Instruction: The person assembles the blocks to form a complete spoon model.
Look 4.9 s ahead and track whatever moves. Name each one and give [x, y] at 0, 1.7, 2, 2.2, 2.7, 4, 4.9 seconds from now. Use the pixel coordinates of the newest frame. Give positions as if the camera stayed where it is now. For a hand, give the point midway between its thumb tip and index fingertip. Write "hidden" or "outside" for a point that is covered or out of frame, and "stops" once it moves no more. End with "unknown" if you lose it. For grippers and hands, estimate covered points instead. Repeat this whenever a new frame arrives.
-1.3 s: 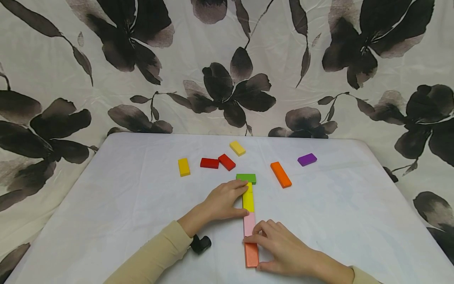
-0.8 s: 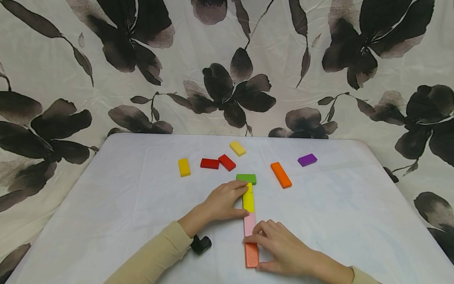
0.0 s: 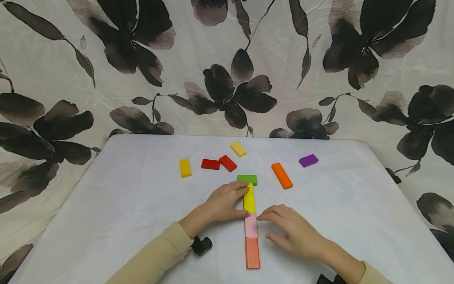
long orange block: [282, 176] [282, 175] [282, 175] [282, 175] [282, 175] [267, 166] [251, 169]
right hand: [255, 227] [274, 173] [275, 175] [275, 176] [275, 176] [263, 167] [247, 167]

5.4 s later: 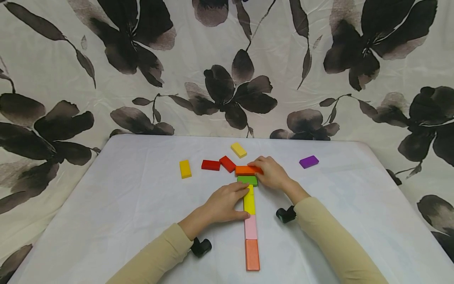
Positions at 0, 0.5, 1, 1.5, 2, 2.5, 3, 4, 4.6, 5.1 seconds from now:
right hand: [245, 169] [242, 170] [242, 171] [246, 170] [248, 171] [251, 167] [268, 156] [300, 157] stops

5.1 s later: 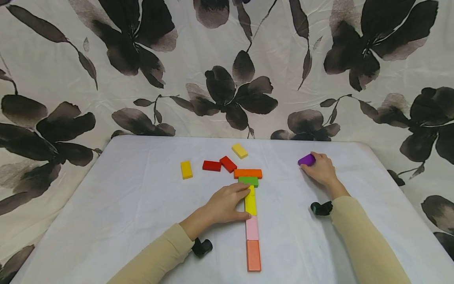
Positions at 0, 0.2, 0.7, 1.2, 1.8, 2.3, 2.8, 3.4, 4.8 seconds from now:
purple block: [306, 160] [302, 158] [285, 157] [271, 157] [262, 160] stops
right hand: [300, 158] [295, 157] [278, 155] [263, 155] [255, 158] stops

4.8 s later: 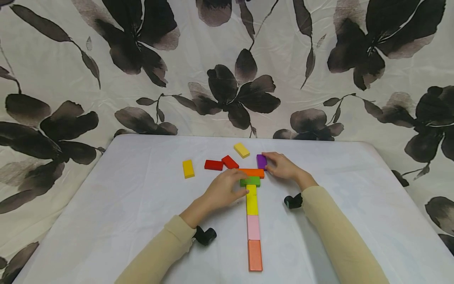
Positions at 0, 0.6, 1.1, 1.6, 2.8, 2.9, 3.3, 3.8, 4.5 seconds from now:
left hand: [242, 184] [227, 164] [223, 162] [223, 164] [226, 158] stops

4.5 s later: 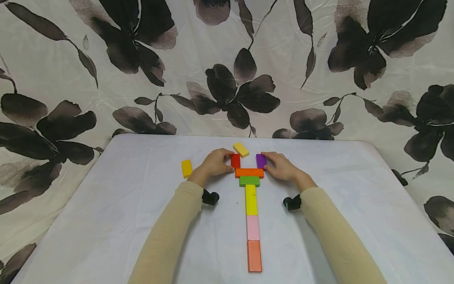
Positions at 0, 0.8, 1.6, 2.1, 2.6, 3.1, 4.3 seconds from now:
red block: hidden hidden [213, 165] [213, 165] [214, 165] [222, 161] [249, 163]
left hand: [228, 161] [225, 159] [210, 160] [208, 163] [208, 163] [217, 160] [243, 162]

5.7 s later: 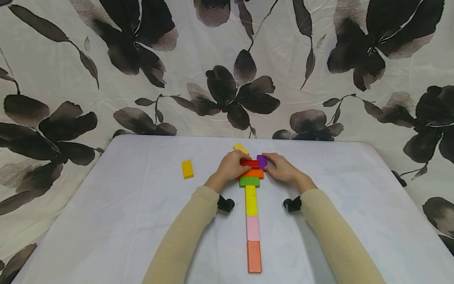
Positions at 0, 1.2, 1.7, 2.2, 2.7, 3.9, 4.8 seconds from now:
left hand: [244, 163] [244, 162] [228, 154] [199, 153] [182, 161] [180, 167] [178, 168]

